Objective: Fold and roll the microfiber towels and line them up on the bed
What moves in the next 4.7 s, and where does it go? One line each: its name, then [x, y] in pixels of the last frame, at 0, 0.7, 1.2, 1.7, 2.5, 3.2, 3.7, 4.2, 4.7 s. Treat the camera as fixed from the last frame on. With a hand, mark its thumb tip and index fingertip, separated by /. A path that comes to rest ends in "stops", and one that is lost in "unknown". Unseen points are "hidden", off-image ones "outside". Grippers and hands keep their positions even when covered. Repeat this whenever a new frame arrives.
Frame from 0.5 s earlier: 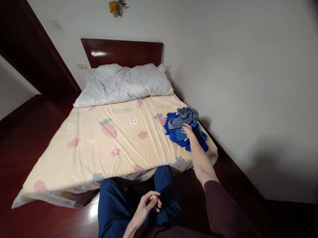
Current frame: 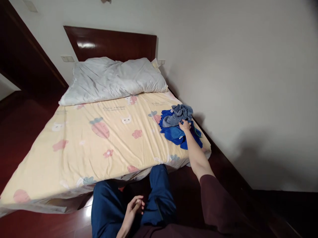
gray-blue microfiber towel: [178, 116] [151, 121] outside [102, 217] [107, 197] [110, 188] [102, 205] [107, 172] [95, 134]
left hand: [142, 200]/[144, 198] [117, 200]/[120, 186] outside/[93, 225] [23, 226]/[34, 208] [2, 215]/[20, 199] outside outside [18, 164]/[20, 164] [31, 162]/[36, 158]
right hand: [180, 124]/[181, 121] [165, 108]/[162, 97] [110, 209]/[112, 208] [149, 183]/[157, 180] [163, 164]/[170, 162] [171, 145]/[176, 143] [186, 155]/[188, 150] [157, 130]/[160, 129] [151, 134]/[151, 132]

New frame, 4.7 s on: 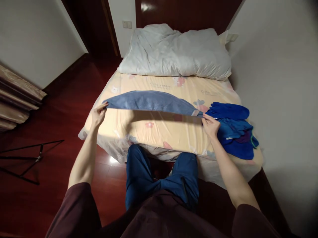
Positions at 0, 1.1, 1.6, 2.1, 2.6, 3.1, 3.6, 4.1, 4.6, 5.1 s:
gray-blue microfiber towel: [153, 101] [153, 122] [153, 120] [153, 121] stops
left hand: [108, 107]/[109, 106] [112, 134]/[116, 131] [146, 126]/[146, 120] [143, 126]/[142, 120] [128, 124]/[124, 118] [128, 119]/[125, 116] [130, 110]/[126, 106] [158, 116]/[158, 110] [134, 111]/[132, 105] [124, 118]/[123, 114]
right hand: [202, 119]/[201, 117] [191, 144]/[189, 143] [150, 125]/[151, 119] [157, 127]/[158, 121] [182, 129]/[185, 125] [155, 131]/[157, 125] stops

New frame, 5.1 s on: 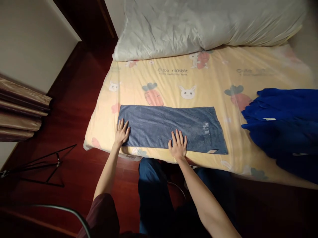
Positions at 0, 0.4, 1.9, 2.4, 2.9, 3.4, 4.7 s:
gray-blue microfiber towel: [169, 128] [167, 127] [162, 126] [163, 126] [160, 125] [164, 126] [167, 127]
left hand: [128, 127]/[127, 120] [133, 136]/[132, 127] [145, 141]/[145, 131] [145, 141]/[145, 131] [145, 141]/[145, 131] [145, 141]/[145, 132] [148, 146]/[142, 138]
right hand: [171, 141]/[172, 131] [170, 141]/[172, 132] [210, 107]/[209, 106] [201, 107]/[202, 101] [204, 109]/[207, 103] [209, 143]/[212, 134] [209, 144]/[212, 135]

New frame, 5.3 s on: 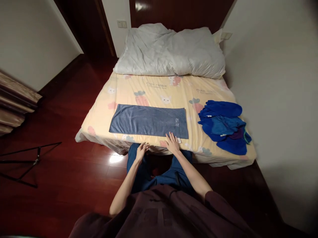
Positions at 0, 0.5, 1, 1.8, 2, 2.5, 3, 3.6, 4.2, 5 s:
gray-blue microfiber towel: [150, 121] [151, 121] [150, 120] [150, 120] [150, 119] [150, 116] [148, 114] [153, 99] [166, 131] [163, 114]
left hand: [147, 145]/[146, 143] [150, 134]/[150, 133] [149, 135]/[149, 137] [149, 134]/[150, 138] [149, 134]/[150, 137] [148, 133]/[149, 136] [123, 111]/[125, 115] [109, 58]/[106, 66] [124, 106]/[120, 105] [143, 91]/[137, 90]
right hand: [167, 140]/[167, 133] [166, 139]/[163, 138] [162, 121]/[161, 122] [149, 106]/[153, 106] [150, 105]/[151, 102] [150, 101]/[152, 100] [164, 86]/[167, 85] [208, 70]/[208, 71] [219, 124]/[219, 119] [196, 93]/[200, 96]

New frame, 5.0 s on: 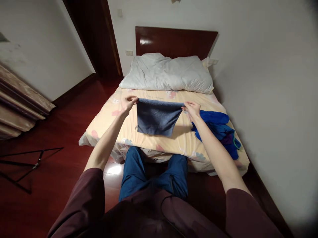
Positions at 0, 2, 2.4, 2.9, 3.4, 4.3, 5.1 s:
gray-blue microfiber towel: [157, 117] [155, 131] [155, 132] [156, 133] [156, 133] [156, 130] [156, 128]
left hand: [140, 97]/[137, 97] [139, 142]/[138, 142] [143, 119]/[142, 121] [144, 115]/[144, 116] [145, 117]/[145, 116] [152, 118]/[151, 114] [148, 135]/[147, 129]
right hand: [182, 101]/[186, 103] [171, 142]/[174, 142] [167, 123]/[169, 124] [168, 117]/[169, 119] [167, 118]/[168, 118] [161, 119]/[163, 116] [160, 135]/[161, 130]

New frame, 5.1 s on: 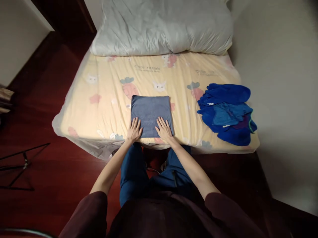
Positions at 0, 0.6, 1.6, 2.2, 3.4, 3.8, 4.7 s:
gray-blue microfiber towel: [151, 116] [151, 116] [153, 118] [151, 116] [153, 120] [153, 122] [153, 124]
left hand: [142, 126]/[140, 118] [142, 114]/[138, 106] [142, 102]/[137, 96] [138, 134]/[137, 125] [131, 140]/[137, 134] [131, 138]/[134, 134] [131, 133]/[132, 132]
right hand: [157, 125]/[158, 117] [165, 132]/[166, 124] [161, 101]/[163, 96] [169, 133]/[169, 125] [174, 140]/[168, 134] [174, 139]/[171, 135] [173, 133]/[173, 136]

